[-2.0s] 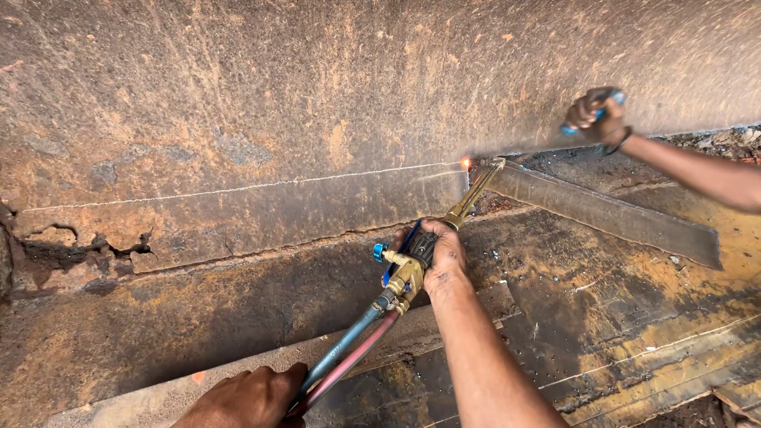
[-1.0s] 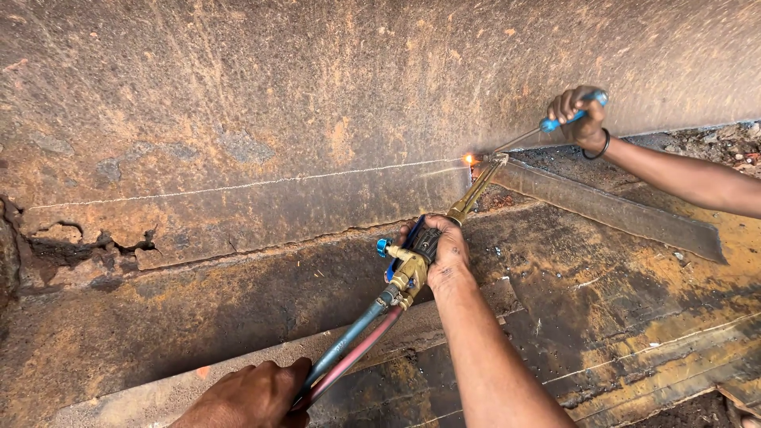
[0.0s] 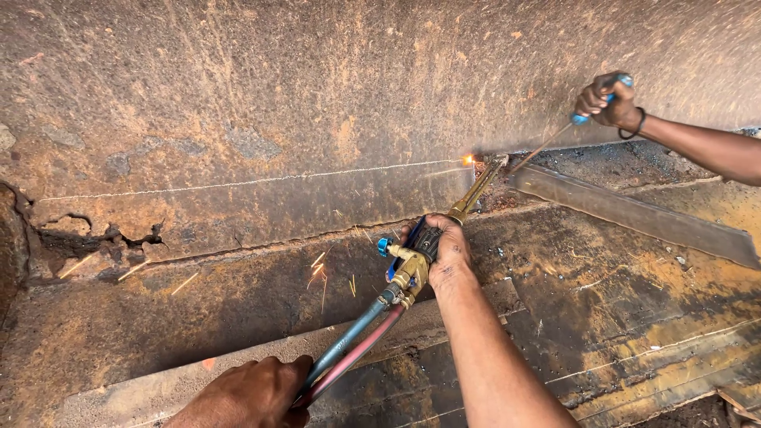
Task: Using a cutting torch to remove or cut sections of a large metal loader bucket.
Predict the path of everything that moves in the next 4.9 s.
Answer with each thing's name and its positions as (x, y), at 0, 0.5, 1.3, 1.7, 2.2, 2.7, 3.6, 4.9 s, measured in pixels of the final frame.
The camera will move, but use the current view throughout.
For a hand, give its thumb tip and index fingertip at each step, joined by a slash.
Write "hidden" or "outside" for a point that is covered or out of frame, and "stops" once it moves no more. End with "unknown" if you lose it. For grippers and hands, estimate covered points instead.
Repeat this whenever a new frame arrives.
left hand: (304, 415)/(302, 388) (302, 417)/(300, 384) (301, 421)/(296, 392) (298, 417)/(293, 399) (298, 419)/(292, 394) (293, 425)/(289, 394) (289, 427)/(280, 405) outside/(278, 405)
right hand: (430, 219)/(426, 217) (428, 219)/(425, 216) (425, 221)/(422, 220) (425, 220)/(416, 221) (422, 219)/(416, 221) (419, 220)/(414, 221) stops

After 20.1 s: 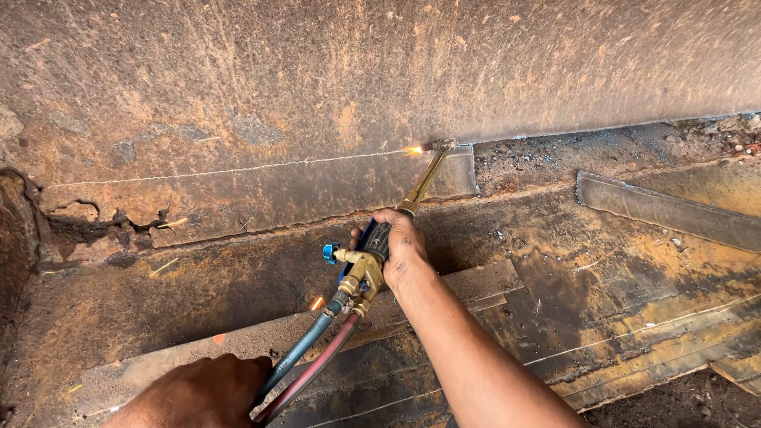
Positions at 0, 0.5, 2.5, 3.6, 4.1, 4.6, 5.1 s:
left hand: (264, 422)/(253, 392) (264, 425)/(252, 395) outside/(252, 417) outside/(248, 395) stops

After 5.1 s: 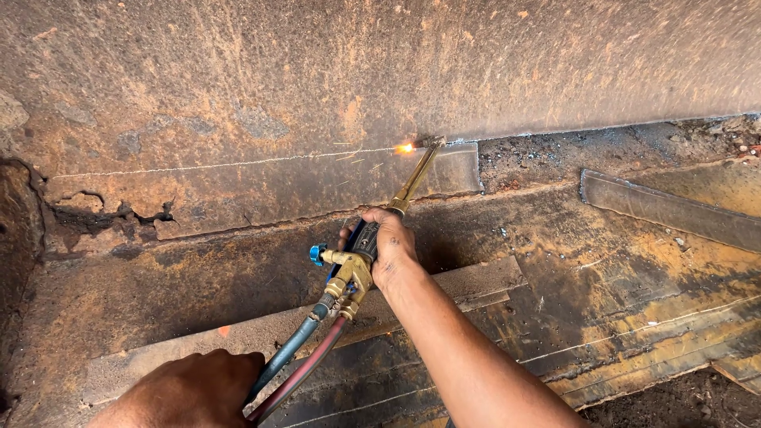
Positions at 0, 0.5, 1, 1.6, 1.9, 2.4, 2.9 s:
brass cutting torch with hoses: (364, 241) (362, 242) (361, 242) (359, 242) (358, 245) (360, 242) (337, 245)
left hand: (259, 426)/(244, 392) (254, 427)/(241, 395) outside/(242, 395) outside/(241, 398) outside/(241, 397) (250, 425)/(242, 392) (236, 401)/(234, 360)
right hand: (367, 216)/(363, 217) (364, 217)/(362, 217) (363, 216)/(362, 216) (361, 218)/(360, 217) (359, 218)/(357, 219) (363, 216)/(362, 217) (342, 213)/(340, 213)

